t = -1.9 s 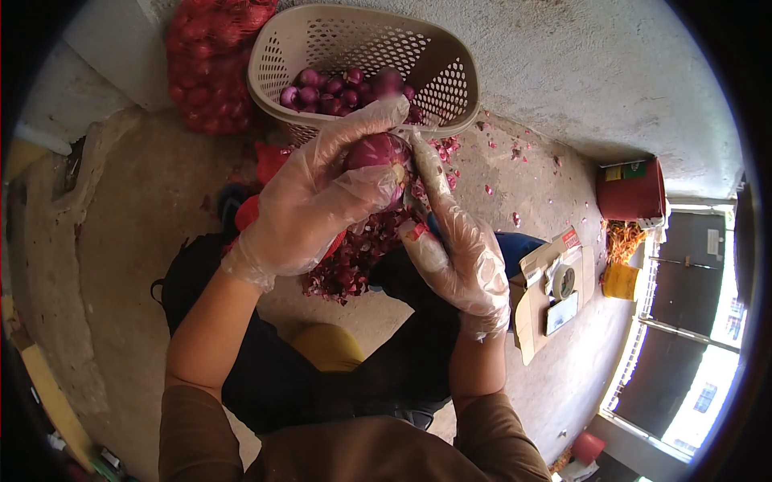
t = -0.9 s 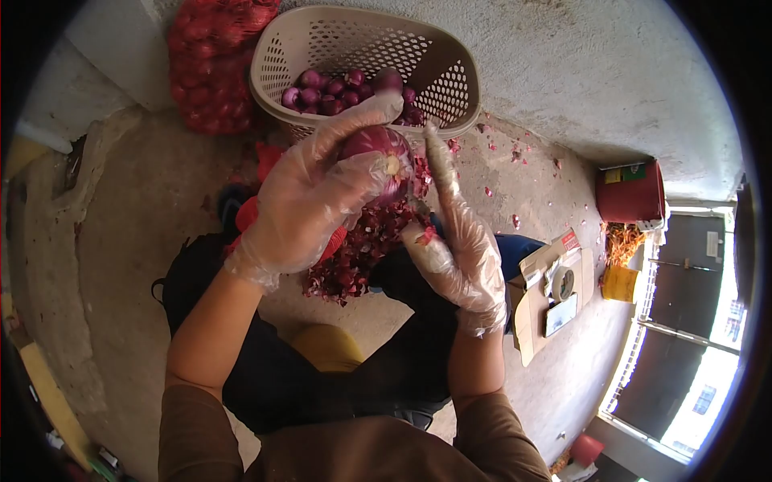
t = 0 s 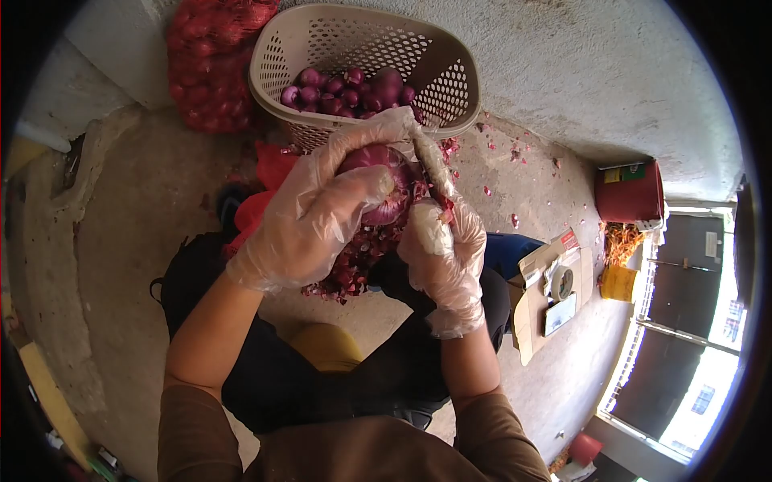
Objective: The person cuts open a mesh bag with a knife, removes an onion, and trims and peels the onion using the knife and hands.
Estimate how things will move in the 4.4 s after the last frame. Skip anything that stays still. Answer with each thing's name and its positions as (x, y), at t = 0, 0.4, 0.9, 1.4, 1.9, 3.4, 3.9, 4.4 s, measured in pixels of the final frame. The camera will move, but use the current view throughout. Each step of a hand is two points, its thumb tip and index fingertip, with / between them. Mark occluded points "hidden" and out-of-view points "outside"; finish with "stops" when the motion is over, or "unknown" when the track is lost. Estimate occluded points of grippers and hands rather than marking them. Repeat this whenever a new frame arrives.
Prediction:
large red onion: (375, 183) (374, 172) (375, 175) (373, 208) (385, 189) (370, 209) (383, 203) (373, 169)
small knife with blue handle: (434, 195) (444, 208) (423, 212) (400, 217) (432, 196) (410, 214) (437, 190) (438, 212)
left hand: (362, 178)/(395, 138) (361, 164)/(385, 135) (375, 172)/(393, 121) (365, 193)/(391, 165) (376, 175)/(393, 131) (365, 199)/(373, 159) (390, 196)/(400, 149) (379, 171)/(379, 122)
right hand: (414, 207)/(416, 147) (414, 216)/(440, 132) (397, 233)/(429, 142) (396, 252)/(404, 174) (409, 219)/(422, 154) (401, 238)/(404, 166) (425, 211)/(420, 158) (412, 219)/(449, 128)

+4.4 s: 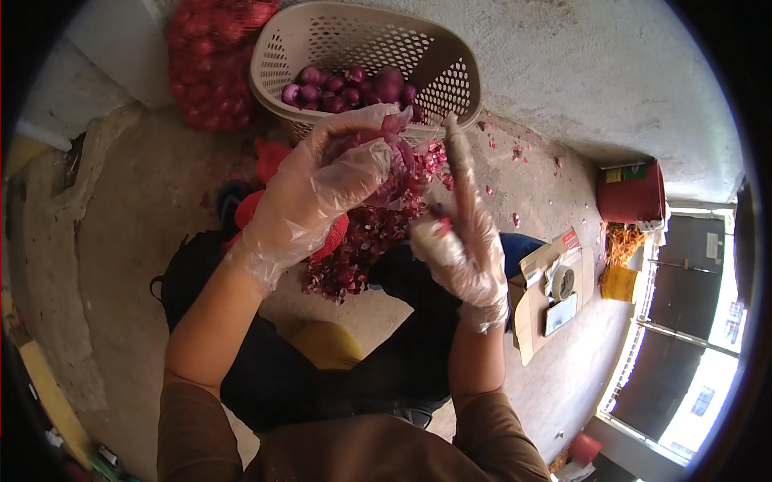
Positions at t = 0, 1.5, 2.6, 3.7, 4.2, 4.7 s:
small knife with blue handle: (439, 211) (413, 211) (416, 196) (428, 207) (432, 200) (434, 194)
left hand: (379, 170)/(380, 120) (366, 173)/(356, 115) (370, 170)/(356, 120) (368, 166)/(366, 111) (386, 176)/(382, 119) (389, 176)/(388, 119)
right hand: (412, 218)/(451, 126) (386, 225)/(435, 126) (404, 203)/(414, 137) (402, 217)/(440, 130) (407, 215)/(435, 131) (419, 207)/(423, 144)

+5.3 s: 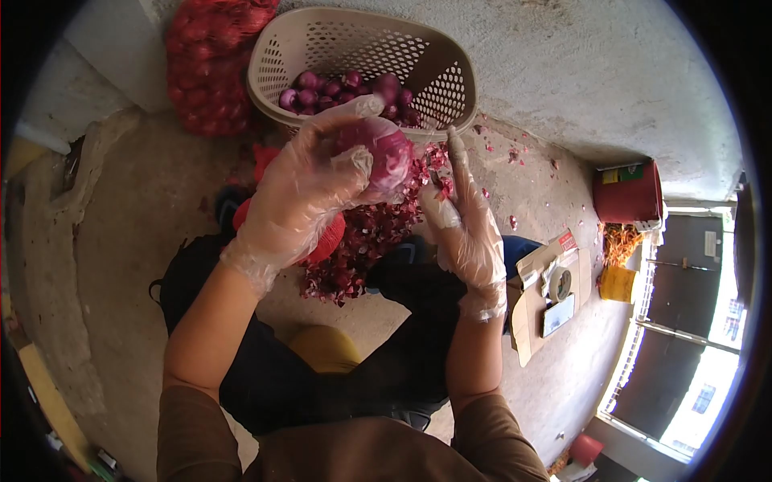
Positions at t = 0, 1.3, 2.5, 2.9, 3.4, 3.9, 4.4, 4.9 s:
large red onion: (374, 155) (367, 149) (381, 161) (376, 166) (370, 184) (370, 187) (366, 164) (377, 161)
small knife with blue handle: (438, 182) (455, 167) (449, 178) (432, 217) (416, 214) (410, 207) (424, 209) (419, 188)
left hand: (365, 171)/(366, 112) (355, 175)/(354, 100) (365, 179)/(375, 111) (354, 155)/(375, 110) (363, 173)/(390, 132) (368, 172)/(393, 136) (353, 156)/(374, 127) (345, 155)/(378, 120)
right hand: (425, 190)/(453, 140) (443, 181)/(449, 134) (434, 189)/(446, 132) (407, 231)/(451, 131) (401, 238)/(414, 162) (400, 231)/(414, 157) (404, 222)/(442, 134) (404, 203)/(433, 135)

